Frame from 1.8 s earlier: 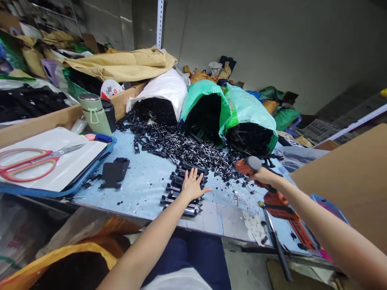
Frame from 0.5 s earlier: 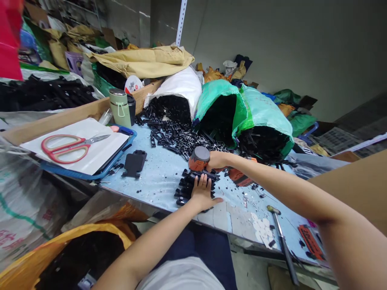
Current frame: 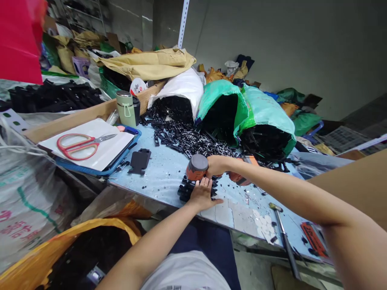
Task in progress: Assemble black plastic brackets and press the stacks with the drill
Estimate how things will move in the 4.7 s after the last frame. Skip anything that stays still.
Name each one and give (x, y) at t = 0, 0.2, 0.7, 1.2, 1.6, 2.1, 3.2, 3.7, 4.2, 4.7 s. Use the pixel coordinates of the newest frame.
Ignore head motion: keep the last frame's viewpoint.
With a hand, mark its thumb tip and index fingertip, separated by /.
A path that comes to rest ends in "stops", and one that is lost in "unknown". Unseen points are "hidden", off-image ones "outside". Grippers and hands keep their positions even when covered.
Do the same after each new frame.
orange and grey cordless drill: (218, 169) (215, 173) (213, 181) (250, 165) (248, 164) (249, 171) (246, 191) (245, 201) (297, 209) (308, 206)
left hand: (224, 202)/(212, 180) (224, 203)/(212, 182) (222, 200)/(212, 186) (216, 183)/(211, 169) (213, 179)/(210, 167) (213, 179)/(209, 166) (212, 212)/(208, 186) (210, 210)/(209, 186) (211, 208)/(208, 186) (188, 194)/(184, 192)
right hand: (209, 177)/(210, 177) (206, 182)/(206, 182) (203, 193)/(202, 192) (236, 167)/(231, 165) (234, 167)/(235, 166) (237, 176)/(236, 175) (237, 197)/(235, 197) (238, 207)/(237, 206) (278, 197)/(274, 192) (289, 176)/(296, 180)

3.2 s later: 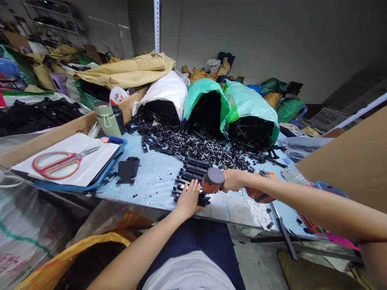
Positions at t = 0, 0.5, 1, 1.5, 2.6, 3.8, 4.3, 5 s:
orange and grey cordless drill: (233, 183) (234, 193) (284, 193) (293, 188) (268, 197) (273, 195) (293, 192) (304, 191)
stack of assembled black brackets: (191, 180) (191, 180) (191, 180) (191, 180) (186, 194) hidden hidden hidden
left hand: (206, 208)/(200, 184) (205, 207)/(200, 184) (204, 205)/(200, 183) (179, 195)/(176, 194) (175, 212)/(176, 216) (126, 241)/(111, 235) unknown
right hand: (226, 190)/(225, 190) (227, 200)/(227, 199) (266, 184)/(263, 179) (274, 162)/(281, 165) (194, 182)/(191, 167) (250, 182)/(257, 173) (269, 181)/(269, 179) (281, 178)/(294, 176)

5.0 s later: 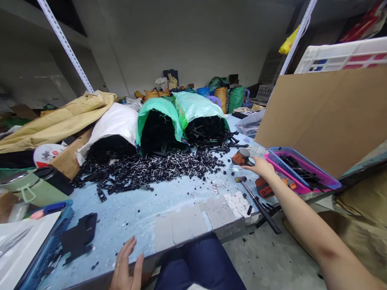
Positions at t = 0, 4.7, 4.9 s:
left hand: (141, 255)/(137, 240) (107, 176)/(104, 169) (104, 178)/(100, 169)
right hand: (243, 165)/(252, 158) (107, 176)/(109, 166) (136, 148)/(137, 148)

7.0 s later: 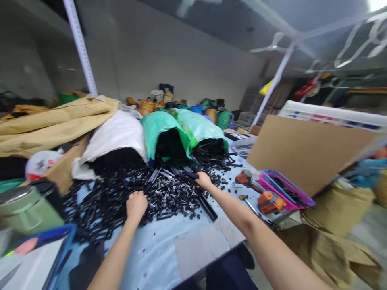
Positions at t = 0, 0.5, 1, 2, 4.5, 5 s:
black plastic channel piece: (190, 173) (204, 224) (185, 239) (211, 216) hidden hidden
black plastic channel piece: (207, 208) (207, 208) (210, 195) (214, 203) stops
right hand: (196, 180)/(195, 176) (208, 236)/(207, 221) (212, 202)/(209, 197) (214, 223)/(204, 211) (206, 150)/(208, 147) (198, 156)/(200, 153)

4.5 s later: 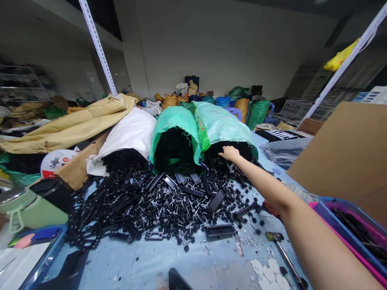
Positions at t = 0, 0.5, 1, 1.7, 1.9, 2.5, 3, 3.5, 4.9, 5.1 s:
black plastic channel piece: hidden hidden (190, 289) (191, 285) (192, 284) (191, 284) outside outside outside outside
black plastic arm with knob: hidden hidden (227, 170) outside outside outside outside outside outside outside
right hand: (220, 155)/(223, 151) (211, 161)/(214, 157) (228, 182)/(232, 175) (225, 259)/(226, 258) (226, 282)/(223, 281) outside/(222, 288) outside outside (205, 265)/(204, 261) (204, 278)/(205, 276)

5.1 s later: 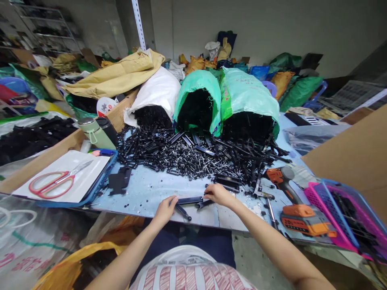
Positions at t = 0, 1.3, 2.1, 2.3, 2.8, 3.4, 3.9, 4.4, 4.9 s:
black plastic channel piece: (190, 200) (198, 204) (179, 203) (179, 202) (179, 201) (195, 199) (206, 234) (193, 178) (191, 178)
black plastic link bar: (183, 213) (179, 199) hidden hidden hidden (187, 213) hidden hidden hidden
black plastic channel piece: (228, 185) (228, 185) (228, 185) (228, 185) (228, 185) (228, 185) (228, 185) (225, 182) (217, 181)
left hand: (178, 197)/(179, 197) (200, 211)/(198, 202) (183, 207)/(181, 212) (183, 207)/(181, 212) (179, 207)/(177, 212) (193, 204)/(193, 195) (189, 221)/(203, 221) (198, 185)/(200, 177) (167, 175)/(170, 171)
right hand: (205, 197)/(205, 197) (205, 210)/(200, 198) (181, 202)/(174, 193) (182, 200)/(173, 193) (185, 202)/(175, 192) (208, 209)/(213, 201) (209, 206)/(196, 196) (229, 186)/(230, 187) (219, 182)/(215, 176)

